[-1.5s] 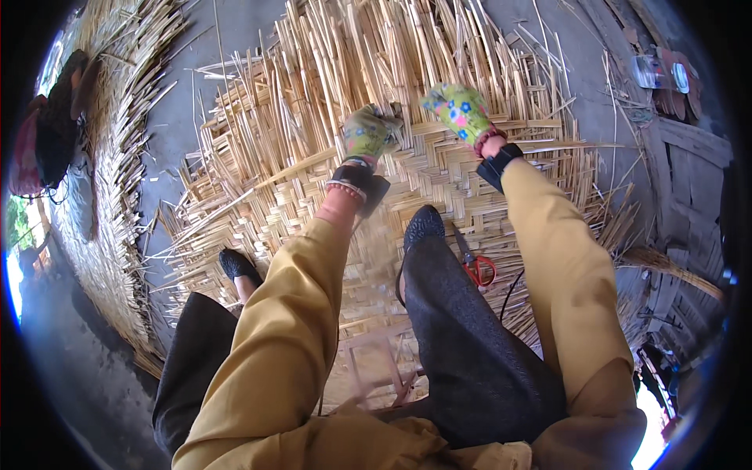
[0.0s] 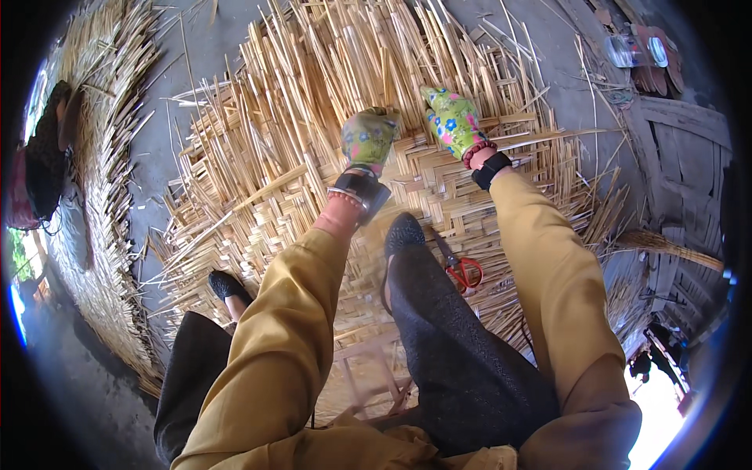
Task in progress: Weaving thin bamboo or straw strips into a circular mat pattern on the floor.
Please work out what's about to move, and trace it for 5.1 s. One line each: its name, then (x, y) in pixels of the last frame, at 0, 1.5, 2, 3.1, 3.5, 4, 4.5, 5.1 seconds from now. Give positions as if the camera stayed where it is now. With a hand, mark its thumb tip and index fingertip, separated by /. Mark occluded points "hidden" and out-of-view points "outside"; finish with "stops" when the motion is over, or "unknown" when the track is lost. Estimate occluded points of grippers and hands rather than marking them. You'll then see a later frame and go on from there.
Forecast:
long flat straw strip: (277, 183) (277, 183) (277, 183) (269, 130) hidden hidden hidden hidden
thin straw strip: hidden hidden hidden hidden hidden hidden (222, 200) (220, 142)
left hand: (396, 117)/(384, 126) (391, 156)/(391, 121) (353, 181)/(349, 159) (264, 159)/(265, 150) (287, 137)/(282, 133) (277, 151)/(275, 141) (252, 186)/(249, 179) (244, 172)/(245, 157)
right hand: (430, 111)/(424, 82) (433, 123)/(431, 114) (454, 138)/(454, 126) (304, 169)/(304, 158) (314, 153)/(314, 137) (312, 153)/(300, 139) (301, 154)/(287, 144) (270, 179)/(270, 171)

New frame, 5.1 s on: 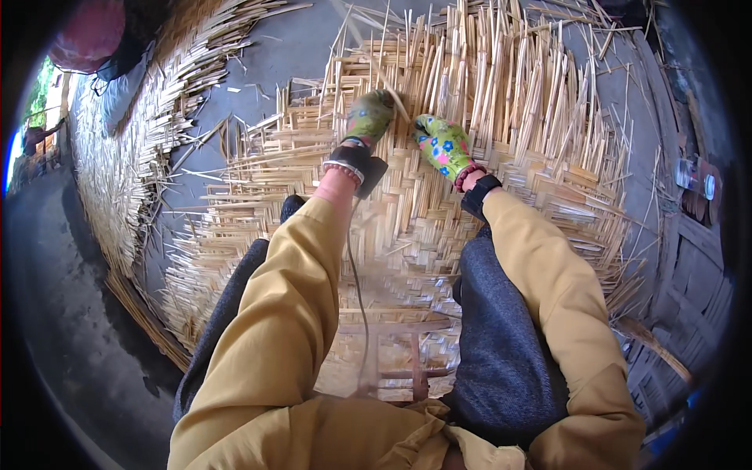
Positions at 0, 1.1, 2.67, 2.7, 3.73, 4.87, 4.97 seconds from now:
thin straw strip: hidden hidden (296, 71) (282, 78) (324, 64) hidden hidden
left hand: (389, 112)/(395, 100) (403, 112)/(399, 102) (368, 123)/(356, 120) (361, 117)/(354, 113) (351, 117)/(360, 89) (332, 135)/(332, 126) (329, 144)/(322, 132)
right hand: (420, 132)/(419, 125) (424, 127)/(416, 114) (381, 118)/(377, 109) (380, 118)/(377, 109) (380, 128)/(380, 118) (387, 164)/(372, 136) (396, 161)/(377, 138)

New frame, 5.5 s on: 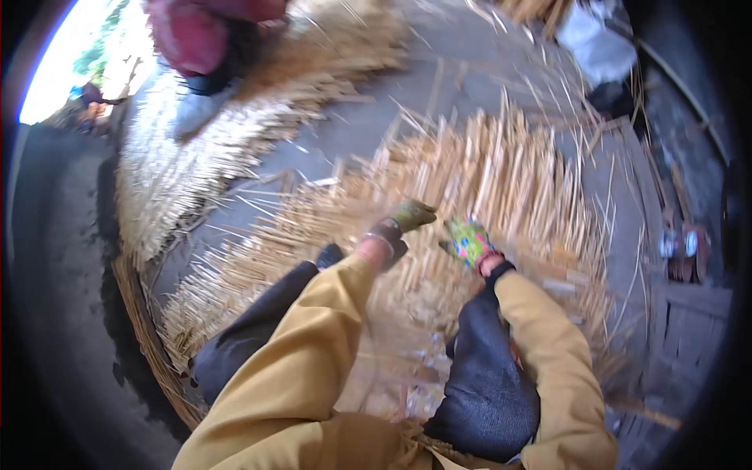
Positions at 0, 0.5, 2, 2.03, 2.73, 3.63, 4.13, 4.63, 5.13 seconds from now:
left hand: (433, 219)/(433, 211) (307, 124)/(313, 108) (270, 142)/(262, 125) (271, 146)/(263, 130) (272, 163)/(262, 146) (263, 139)/(247, 121) (159, 18)/(196, 6) (350, 155)/(374, 152) (317, 149)/(338, 147)
right hand: (442, 247)/(448, 224) (234, 369)/(241, 337) (262, 370)/(247, 346) (262, 368)/(249, 343) (256, 357)/(247, 343) (253, 370)/(256, 362) (271, 324)/(264, 308) (287, 330)/(275, 311) (272, 349)/(268, 334)

